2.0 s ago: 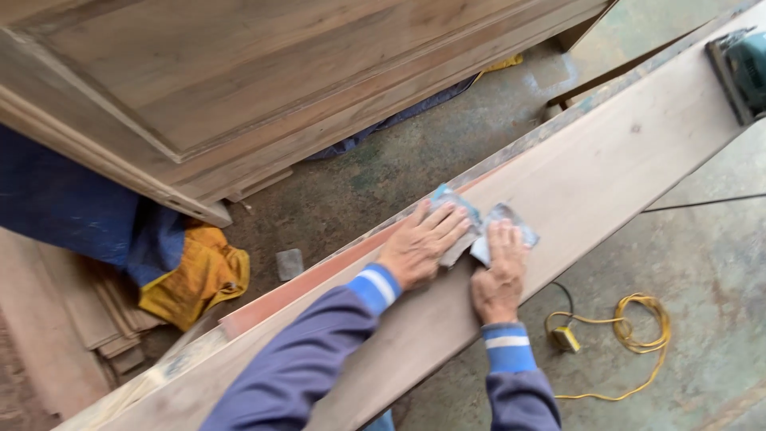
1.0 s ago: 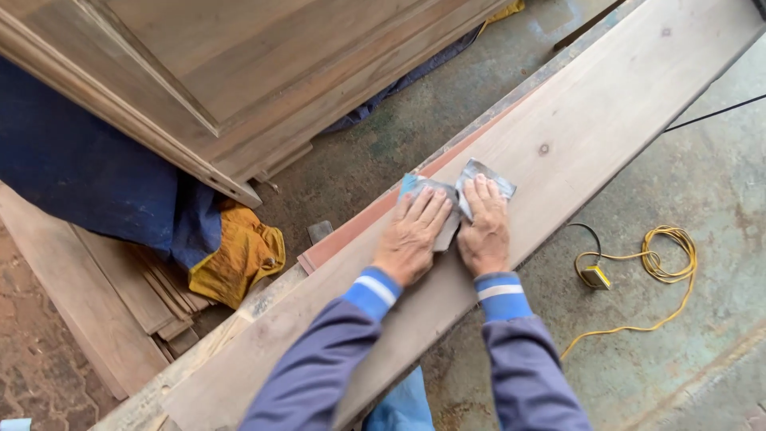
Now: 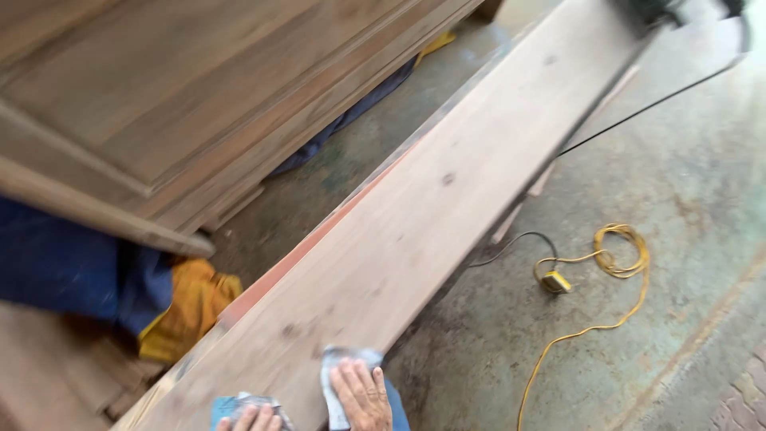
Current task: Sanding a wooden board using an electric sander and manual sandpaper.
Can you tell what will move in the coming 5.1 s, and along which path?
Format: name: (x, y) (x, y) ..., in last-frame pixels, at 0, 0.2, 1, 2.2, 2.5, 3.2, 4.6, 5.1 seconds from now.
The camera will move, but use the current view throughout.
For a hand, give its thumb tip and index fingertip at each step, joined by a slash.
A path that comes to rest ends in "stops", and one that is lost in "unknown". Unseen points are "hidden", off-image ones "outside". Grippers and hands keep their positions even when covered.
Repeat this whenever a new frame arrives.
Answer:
folded blue and dark gray sandpaper: (249, 413) (367, 330) (569, 94) outside outside outside outside outside
pale gray sandpaper piece: (349, 377) (423, 289) (626, 70) (370, 255) (286, 333) (265, 336) (162, 414) (172, 399)
left hand: (287, 406)/(294, 398) (378, 344)/(392, 330) (567, 124)/(580, 85) (252, 414)/outside outside (285, 421)/outside (285, 414)/outside (282, 415)/outside
right hand: (357, 384)/(361, 355) (420, 312)/(419, 283) (607, 84)/(615, 61) (389, 258)/(352, 276) (318, 324)/(276, 353) (303, 335)/(259, 358) (205, 397)/outside (216, 386)/(164, 423)

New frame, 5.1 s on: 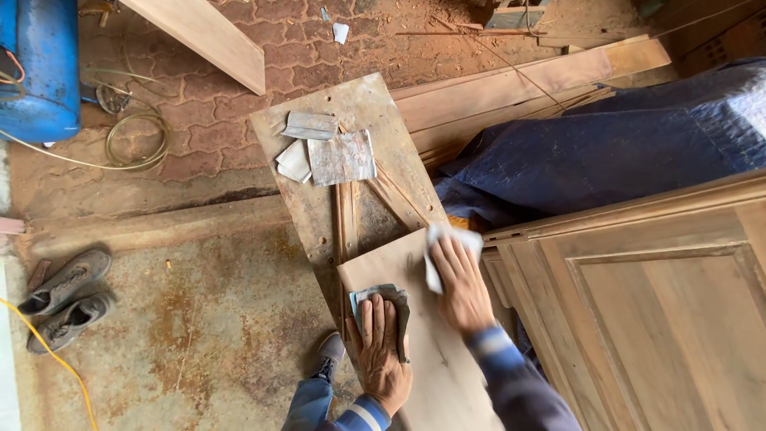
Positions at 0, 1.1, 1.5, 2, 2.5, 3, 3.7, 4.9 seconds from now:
folded blue and dark gray sandpaper: (379, 309) (380, 312) (419, 245) (524, 380) (545, 405) (468, 204) (421, 243) (413, 234)
pale gray sandpaper piece: (451, 251) (432, 226) (543, 429) outside outside outside (540, 420) outside
left hand: (404, 335)/(387, 303) (402, 340)/(388, 307) (435, 282)/(432, 233) (495, 388)/(522, 363) (515, 414)/(541, 394) (479, 234)/(475, 207) (419, 272)/(425, 242) (415, 260)/(415, 230)
right hand: (445, 283)/(437, 242) (420, 258)/(424, 219) outside/(535, 416) outside outside outside outside/(531, 401) outside

